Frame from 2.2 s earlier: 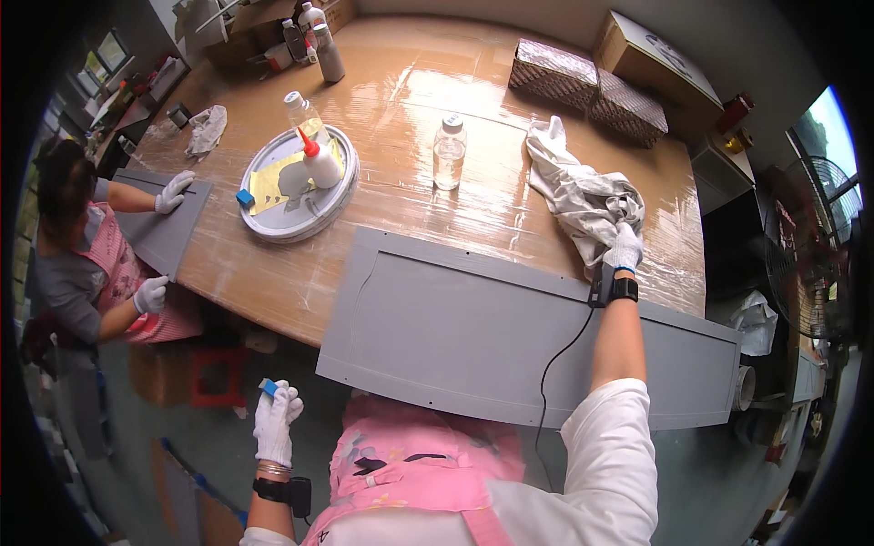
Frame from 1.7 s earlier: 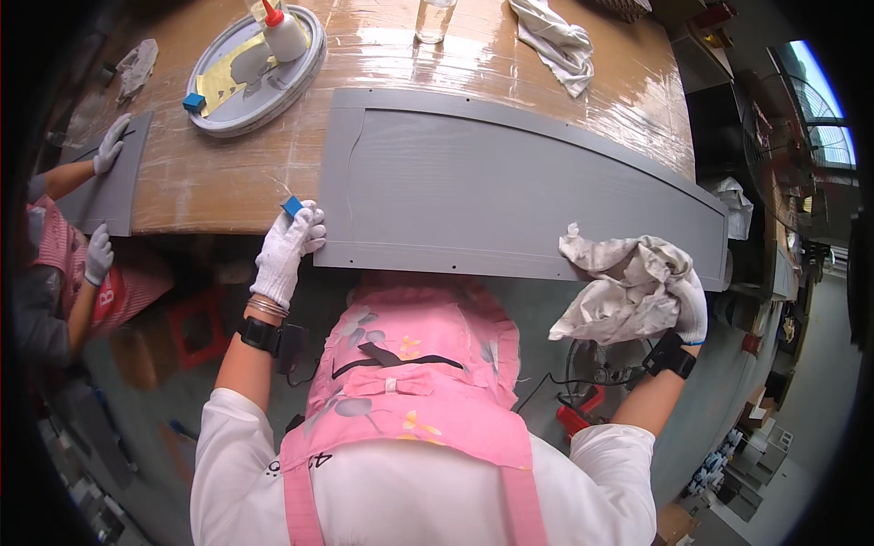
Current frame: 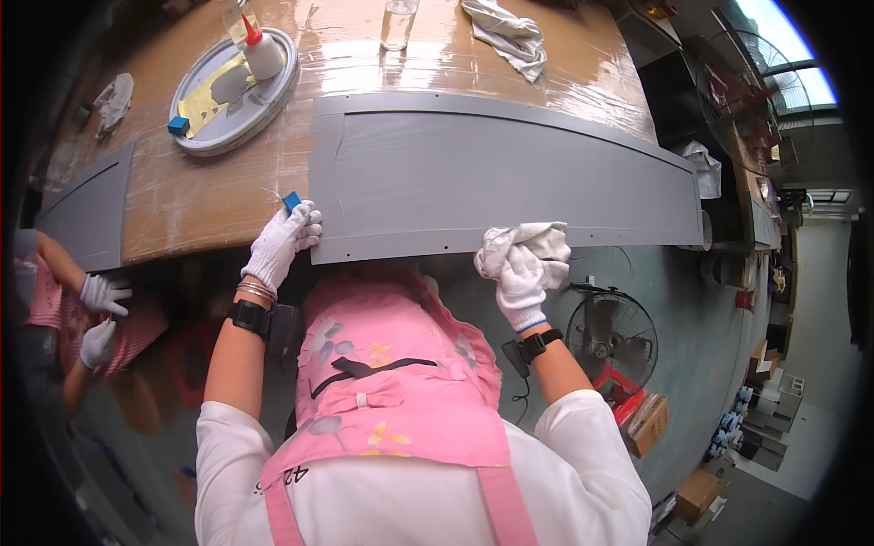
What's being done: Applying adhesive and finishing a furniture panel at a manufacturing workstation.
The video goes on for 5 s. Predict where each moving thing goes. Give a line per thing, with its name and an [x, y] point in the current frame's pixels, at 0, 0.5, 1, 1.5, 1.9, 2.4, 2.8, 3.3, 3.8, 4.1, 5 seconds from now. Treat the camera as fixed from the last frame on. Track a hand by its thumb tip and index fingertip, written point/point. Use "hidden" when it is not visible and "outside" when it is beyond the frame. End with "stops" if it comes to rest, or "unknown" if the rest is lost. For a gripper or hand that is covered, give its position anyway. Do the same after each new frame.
stained off-white rag: [526, 248] [591, 251] [600, 248] [594, 247] [642, 245] [651, 239] [675, 249] [684, 242] [684, 210] [678, 170] [678, 164]
small blue sanding block: [291, 202] [278, 207] [329, 212] [332, 213] [357, 205] [540, 192] [537, 197] [536, 203] [570, 208] [574, 211] [582, 211]
left hand: [303, 204]/[312, 207] [294, 210]/[294, 210] [345, 212]/[337, 203] [349, 215]/[341, 207] [378, 205]/[365, 194] [551, 198]/[536, 187] [547, 201]/[533, 190] [547, 204]/[530, 192] [578, 205]/[560, 196] [580, 211]/[566, 200] [587, 213]/[575, 202]
right hand: [495, 276]/[494, 257] [581, 264]/[589, 252] [594, 261]/[598, 257] [580, 263]/[585, 261] [637, 253]/[640, 252] [651, 241]/[656, 240] [656, 241]/[660, 241] [691, 243]/[694, 247] [687, 213]/[687, 205] [682, 172]/[681, 167] [656, 146]/[656, 147]

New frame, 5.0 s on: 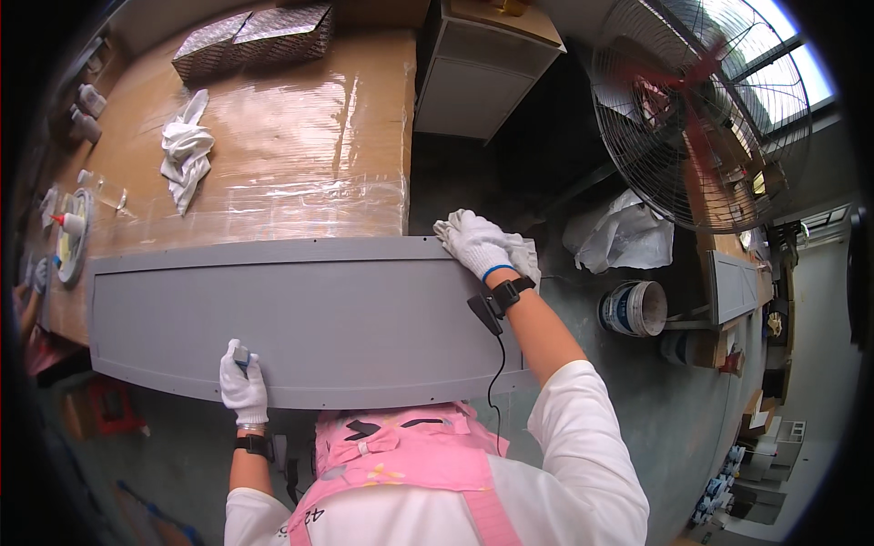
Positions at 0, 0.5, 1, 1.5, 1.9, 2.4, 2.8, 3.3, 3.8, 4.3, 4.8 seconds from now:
stained off-white rag: [503, 247] [512, 229] [369, 230] [396, 220] [215, 220] [160, 229] [135, 232] [113, 289] [127, 320] [129, 343] [172, 213]
small blue sanding block: [242, 356] [244, 354] [248, 355] [142, 371] [135, 375] [98, 380] [101, 376] [96, 370] [89, 366] [89, 366] [83, 356]
left hand: [251, 358]/[234, 345] [255, 356]/[236, 343] [260, 357]/[240, 342] [148, 369]/[135, 363] [139, 378]/[133, 370] [101, 376]/[98, 373] [102, 375]/[105, 367] [92, 372]/[102, 360] [84, 369]/[95, 356] [86, 368]/[95, 357] [86, 360]/[82, 345]
right hand: [441, 227]/[457, 226] [503, 220]/[519, 222] [285, 240]/[302, 226] [328, 221]/[349, 212] [168, 245]/[179, 229] [121, 260]/[131, 248] [107, 260]/[112, 248] [104, 327]/[103, 315] [110, 315]/[121, 295] [125, 348]/[117, 340] [167, 185]/[171, 153]

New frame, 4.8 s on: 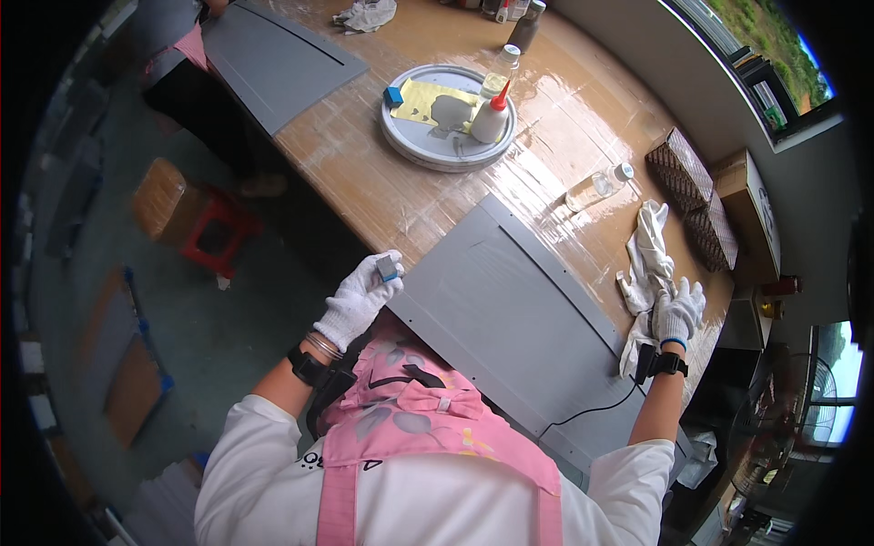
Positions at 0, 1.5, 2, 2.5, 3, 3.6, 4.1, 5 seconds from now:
small blue sanding block: [388, 269] [490, 278] [512, 253] [515, 239] [520, 241] [506, 238] stops
left hand: [395, 282]/[397, 256] [397, 303]/[392, 293] [404, 299]/[396, 294] [407, 297]/[400, 300] stops
right hand: [659, 297]/[677, 281] [508, 277]/[488, 269] [511, 253]/[523, 247] [522, 238]/[528, 228] [526, 239]/[530, 232] [512, 246]/[516, 227] stops

